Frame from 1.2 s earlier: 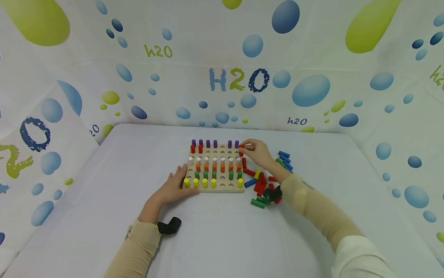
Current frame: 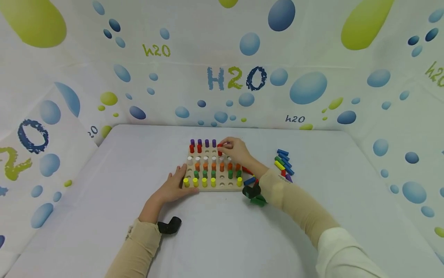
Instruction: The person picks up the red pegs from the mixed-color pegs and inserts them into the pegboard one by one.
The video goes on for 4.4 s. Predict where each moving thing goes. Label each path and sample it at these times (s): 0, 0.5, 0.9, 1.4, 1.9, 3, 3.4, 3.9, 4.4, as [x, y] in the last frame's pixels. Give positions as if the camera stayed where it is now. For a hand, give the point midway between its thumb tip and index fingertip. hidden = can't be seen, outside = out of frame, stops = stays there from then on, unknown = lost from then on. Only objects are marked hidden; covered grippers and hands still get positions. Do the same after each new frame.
red wooden peg: [220, 150] [211, 149] [208, 146] stops
right hand: [213, 147] [204, 146] [202, 143] [202, 144] [201, 145] [201, 148] [201, 148] [201, 149] [204, 146]

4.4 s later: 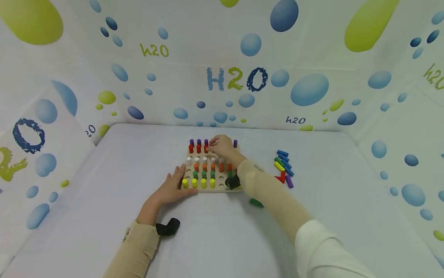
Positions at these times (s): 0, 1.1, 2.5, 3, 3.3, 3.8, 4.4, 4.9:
red wooden peg: hidden [248, 171] [248, 171] [247, 171] [247, 172] [248, 166] [252, 158] [252, 156]
right hand: [203, 147] [236, 151] [237, 169] [239, 171] [240, 171] [239, 167] [246, 155] [247, 153]

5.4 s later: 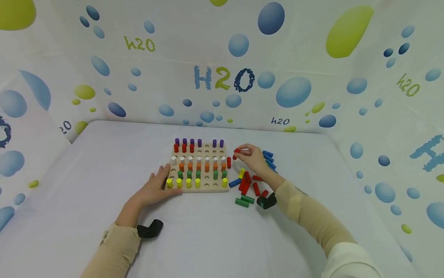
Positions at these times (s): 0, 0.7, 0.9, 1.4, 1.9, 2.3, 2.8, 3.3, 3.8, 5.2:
red wooden peg: [236, 154] [229, 151] [226, 149] [218, 149] [210, 147] [206, 145] [201, 145] [201, 145] [200, 149] [200, 149]
right hand: [230, 151] [223, 148] [219, 146] [211, 147] [204, 145] [199, 143] [195, 142] [195, 143] [194, 147] [202, 148]

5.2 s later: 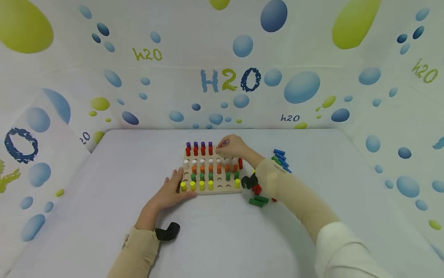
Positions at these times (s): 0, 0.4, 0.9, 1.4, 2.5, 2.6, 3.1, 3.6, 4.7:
right hand: [212, 149] [225, 148] [234, 148] [237, 151] [235, 160] stops

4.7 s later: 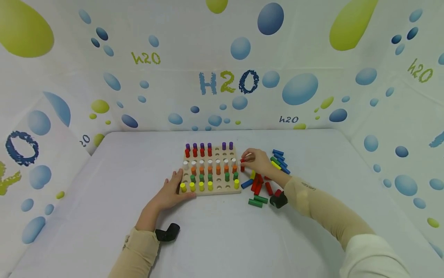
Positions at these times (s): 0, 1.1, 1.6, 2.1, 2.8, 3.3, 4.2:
red wooden peg: [242, 165] [238, 155] [231, 152] [224, 150] [218, 149] [217, 150] [217, 153]
right hand: [236, 161] [231, 153] [223, 149] [217, 148] [211, 148] [210, 149] [216, 150]

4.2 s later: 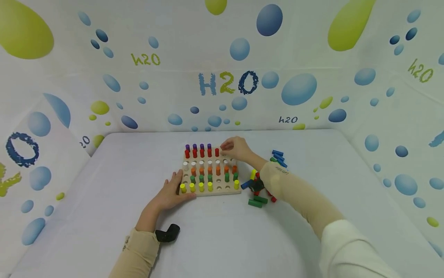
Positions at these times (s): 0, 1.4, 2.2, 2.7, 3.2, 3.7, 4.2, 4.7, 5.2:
right hand: [215, 150] [239, 165] [246, 177] [246, 186] [248, 191] [250, 192] [247, 193] [246, 190] [250, 184]

